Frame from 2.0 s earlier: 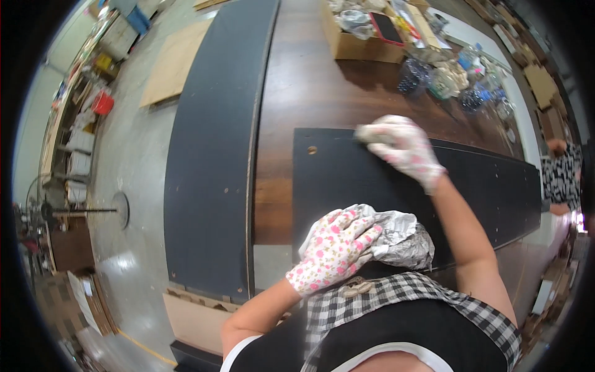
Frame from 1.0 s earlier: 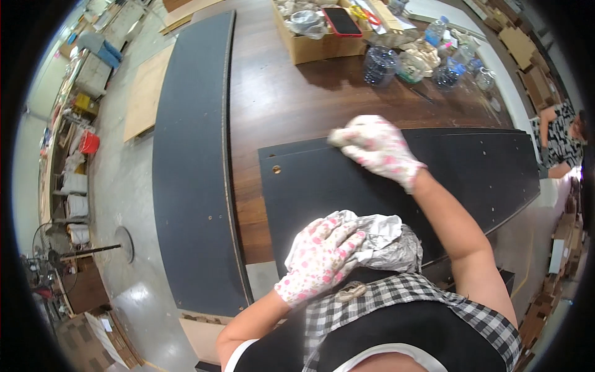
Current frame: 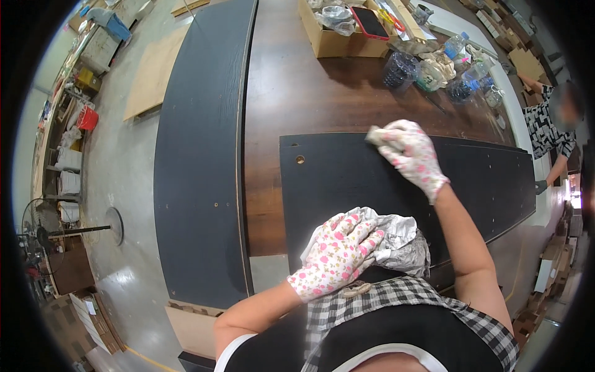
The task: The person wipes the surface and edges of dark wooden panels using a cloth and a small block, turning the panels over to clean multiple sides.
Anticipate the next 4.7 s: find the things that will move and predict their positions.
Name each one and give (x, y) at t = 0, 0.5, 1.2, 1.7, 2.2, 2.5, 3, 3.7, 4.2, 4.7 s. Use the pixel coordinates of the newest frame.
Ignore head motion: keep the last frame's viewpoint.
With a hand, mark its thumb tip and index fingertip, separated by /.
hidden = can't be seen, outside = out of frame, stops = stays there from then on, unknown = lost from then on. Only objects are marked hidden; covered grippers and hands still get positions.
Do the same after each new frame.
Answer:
crumpled white cloth: (390, 241) (389, 241) (396, 240) (445, 208) (488, 216) (491, 217) (485, 217) (507, 187) stops
small sanding block: (374, 135) (355, 138) (375, 143) (461, 140) (480, 142) (484, 147) (498, 148) (532, 153) stops
left hand: (370, 259)/(381, 232) (372, 260)/(382, 231) (367, 252)/(381, 226) (426, 228)/(439, 197) (477, 227)/(490, 211) (476, 229)/(490, 212) (474, 227)/(485, 209) (501, 193)/(507, 178) stops
right hand: (381, 149)/(379, 139) (367, 151)/(361, 141) (390, 156)/(386, 146) (465, 151)/(462, 144) (484, 153)/(481, 146) (491, 156)/(491, 150) (504, 154)/(502, 151) (532, 155)/(531, 153) stops

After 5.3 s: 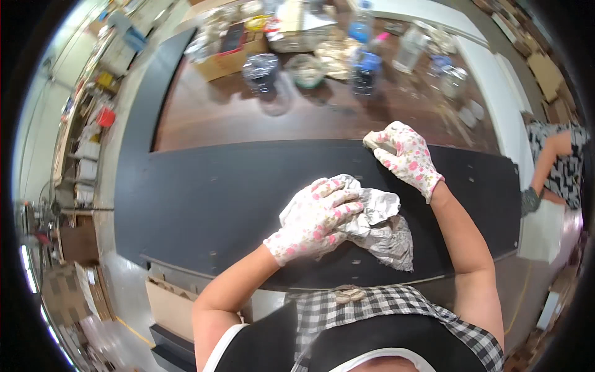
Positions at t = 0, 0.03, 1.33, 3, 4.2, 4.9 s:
crumpled white cloth: (370, 219) (352, 222) (342, 199) (427, 146) (427, 134) (443, 140)
small sanding block: (371, 141) (353, 142) (490, 167) (540, 190) (528, 262) (484, 275)
left hand: (344, 232)/(361, 204) (325, 235)/(340, 206) (308, 195)/(311, 173) (420, 145)/(414, 136) (425, 130)/(417, 127) (432, 136)/(429, 126)
right hand: (379, 153)/(375, 143) (361, 153)/(357, 143) (492, 173)/(490, 166) (539, 198)/(539, 186) (523, 269)/(530, 263) (482, 285)/(484, 283)

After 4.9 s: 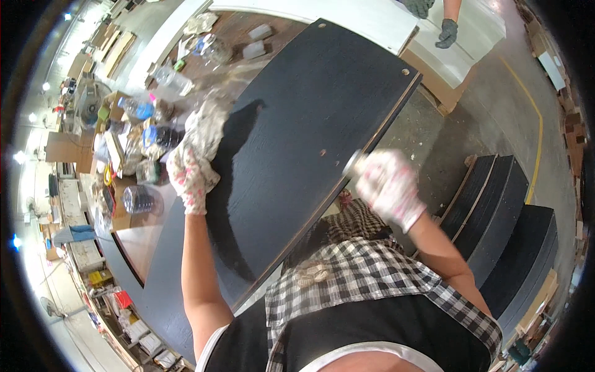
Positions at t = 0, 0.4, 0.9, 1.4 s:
crumpled white cloth: (205, 135) (204, 211) (240, 318) (283, 318)
small sanding block: (354, 165) (283, 253) (287, 241) (252, 290)
left hand: (189, 151)/(187, 145) (185, 229)/(180, 219) (217, 321)/(216, 312) (265, 320)/(268, 317)
right hand: (362, 177)/(366, 170) (292, 259)/(295, 251) (294, 253)/(291, 243) (262, 297)/(252, 292)

